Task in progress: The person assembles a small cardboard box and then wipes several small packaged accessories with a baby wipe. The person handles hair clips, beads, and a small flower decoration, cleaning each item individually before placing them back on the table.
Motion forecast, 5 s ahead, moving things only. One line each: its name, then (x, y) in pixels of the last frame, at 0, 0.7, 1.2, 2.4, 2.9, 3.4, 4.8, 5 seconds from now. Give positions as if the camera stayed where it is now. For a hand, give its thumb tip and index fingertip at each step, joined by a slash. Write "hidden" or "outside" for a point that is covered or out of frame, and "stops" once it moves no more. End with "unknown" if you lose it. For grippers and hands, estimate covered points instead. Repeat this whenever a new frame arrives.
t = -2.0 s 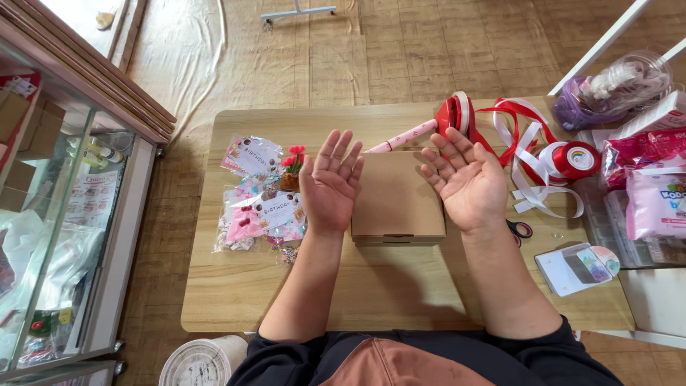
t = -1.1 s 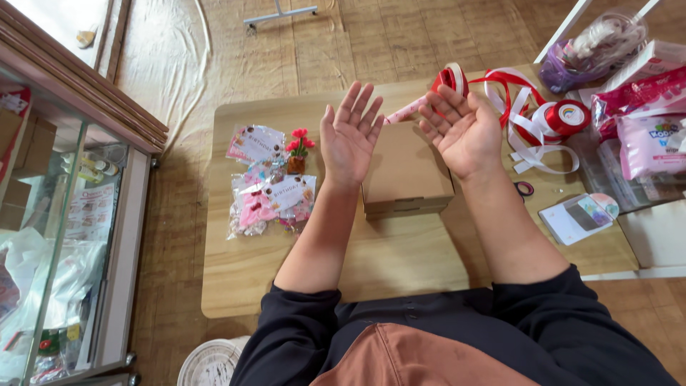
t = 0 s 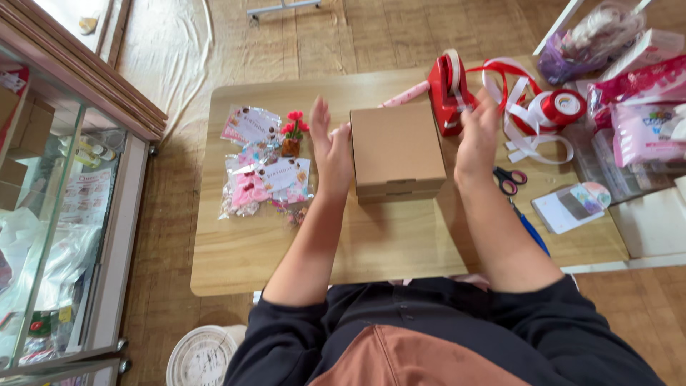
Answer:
brown cardboard box: (397, 147) (404, 140) (401, 112) (370, 103) (382, 104) (388, 127) (393, 136) (391, 126)
left hand: (341, 126)/(321, 99) (361, 136)/(358, 119) (365, 123)/(348, 89) (377, 144)/(349, 95) (363, 135)/(348, 96) (347, 145)/(344, 118) (345, 149)/(346, 133) (348, 148)/(344, 132)
right hand: (468, 107)/(474, 87) (437, 125)/(421, 121) (431, 115)/(455, 67) (391, 161)/(346, 86) (358, 146)/(345, 102) (341, 142)/(356, 127) (356, 159)/(337, 135) (355, 155)/(333, 132)

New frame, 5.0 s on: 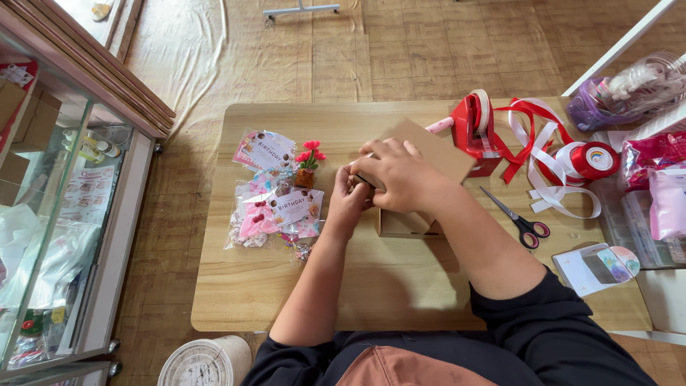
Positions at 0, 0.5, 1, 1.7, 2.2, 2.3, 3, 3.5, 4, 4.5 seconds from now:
brown cardboard box: (416, 172) (419, 179) (442, 172) (451, 165) (447, 185) (446, 181) (432, 192) (429, 186) (431, 175) (434, 175)
left hand: (367, 184)/(363, 167) (367, 192)/(367, 159) (375, 199)/(380, 161) (379, 189)/(375, 160) (388, 191)/(382, 184) (395, 169)/(397, 143) (395, 163)/(397, 147) (383, 176)/(383, 153) (388, 173)/(386, 150) (400, 184)/(386, 148)
right hand: (377, 199)/(355, 173) (390, 162)/(370, 147) (528, 113)/(543, 95) (554, 81)/(554, 81) (484, 149)/(494, 129) (482, 153)/(486, 135) (463, 149)/(464, 138) (470, 139)/(463, 137) (458, 144)/(457, 122) (462, 142)/(465, 119)

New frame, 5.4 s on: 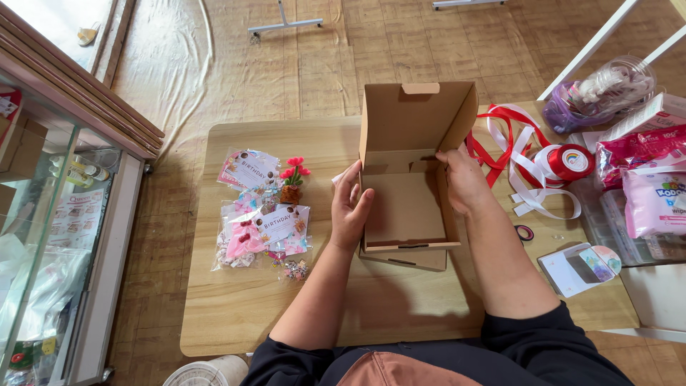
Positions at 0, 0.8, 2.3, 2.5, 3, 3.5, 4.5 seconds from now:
brown cardboard box: (409, 182) (406, 181) (398, 204) (378, 204) (206, 260) (160, 326) (193, 307)
white birthday card: (279, 223) (279, 223) (279, 223) (279, 223) (279, 223) (279, 223) (288, 212)
packet of pink cherry hair clips: (244, 237) (244, 237) (244, 237) (244, 237) (241, 240) (239, 243) (249, 222)
left hand: (371, 191)/(358, 165) (368, 190)/(356, 170) (371, 204)/(361, 183) (351, 198)/(346, 178) (173, 267)/(181, 246) (131, 338)/(141, 319) (209, 222)/(175, 200)
right hand: (441, 155)/(436, 128) (444, 164)/(430, 136) (436, 197)/(435, 165) (438, 189)/(439, 165) (333, 245)/(326, 229) (242, 284)/(222, 266) (304, 215)/(280, 198)

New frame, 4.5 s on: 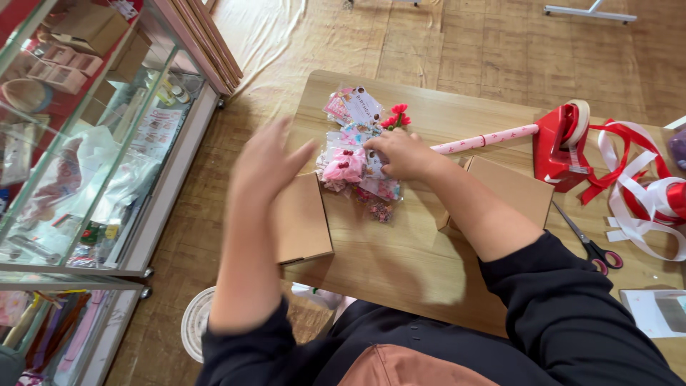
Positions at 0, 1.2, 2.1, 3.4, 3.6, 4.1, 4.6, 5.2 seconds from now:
brown cardboard box: (504, 198) (504, 198) (519, 192) (547, 148) (546, 127) (562, 117) (525, 169) (511, 182)
small red potted flower decoration: (397, 120) (412, 117) stops
white birthday card: (379, 161) (436, 119) hidden hidden hidden hidden hidden hidden
white birthday card: (363, 107) (438, 117) (467, 115) stops
left hand: (310, 147)/(281, 119) (419, 118)/(405, 104) (465, 217)/(450, 179) (490, 206)/(485, 166) (492, 200)/(496, 157) (514, 193)/(520, 155) (511, 162)/(505, 131) (498, 168)/(493, 158)
right hand: (387, 171)/(368, 149) (437, 118)/(425, 93) (477, 183)/(492, 144) (502, 200)/(487, 156) (504, 189)/(495, 145) (522, 186)/(511, 142) (512, 152)/(489, 131) (506, 199)/(508, 188)

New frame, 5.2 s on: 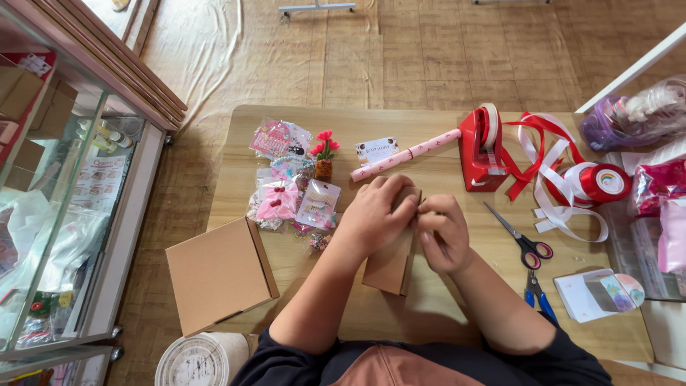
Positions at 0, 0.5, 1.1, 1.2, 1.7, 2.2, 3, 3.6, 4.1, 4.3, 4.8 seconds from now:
brown cardboard box: (393, 241) (390, 243) (407, 241) (419, 240) (441, 220) (447, 213) (419, 205) (221, 246) (211, 257) (210, 253) (210, 240)
left hand: (411, 201)/(409, 190) (412, 196)/(406, 191) (397, 202)/(385, 182) (390, 205)/(373, 184) (356, 213)/(358, 203) (376, 244)/(366, 229) (380, 242)/(376, 216) (193, 288)/(184, 272) (144, 294)/(131, 268) (164, 277)/(148, 244) (183, 284)/(150, 240)
right hand: (423, 230)/(420, 222) (414, 211)/(416, 210) (463, 204)/(460, 207) (481, 200)/(478, 200) (567, 185)/(537, 158) (510, 170)/(530, 151) (448, 206)/(463, 174) (272, 248)/(264, 208) (271, 245)/(261, 208) (258, 255)/(245, 213) (265, 253)/(247, 212)

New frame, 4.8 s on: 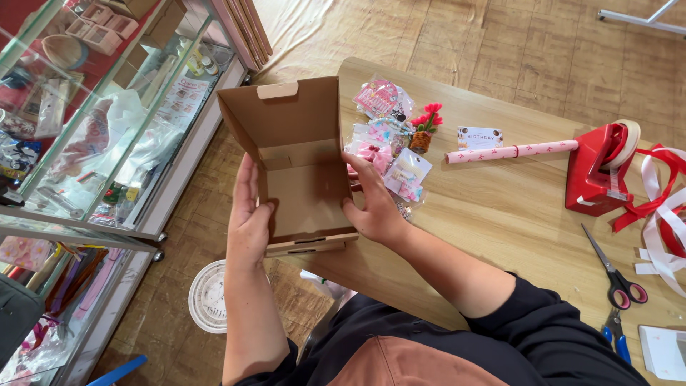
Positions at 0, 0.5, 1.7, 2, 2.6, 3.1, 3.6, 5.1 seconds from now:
brown cardboard box: (302, 174) (304, 182) (292, 190) stops
pink wrapping paper roll: (511, 151) (511, 151) (511, 151) (511, 151) (515, 145) (513, 135) (533, 142) (654, 153)
small red potted flower decoration: (424, 129) (424, 129) (424, 129) (424, 129) (424, 129) (455, 160) (491, 221) (596, 234)
packet of pink cherry hair clips: (369, 157) (369, 157) (369, 157) (369, 157) (369, 157) (369, 157) (406, 203) (500, 219)
packet of pink accessories: (381, 99) (381, 99) (381, 99) (381, 99) (396, 102) (417, 129) (464, 171) (586, 198)
white card of pastel hair clips: (407, 175) (407, 175) (407, 175) (407, 175) (407, 175) (436, 202) (455, 241) (499, 255)
left hand: (270, 207)/(251, 156) (259, 197)/(254, 173) (439, 159)/(435, 131) (417, 106)/(385, 81) (428, 109)/(398, 86) (448, 145)/(424, 120) (487, 207)/(478, 171) outside
right hand: (347, 202)/(346, 156) (353, 163)/(346, 130) (391, 194)/(394, 161) (415, 216)/(427, 180) (474, 162)/(467, 138) (492, 144)/(488, 135) (517, 156)/(511, 148) outside

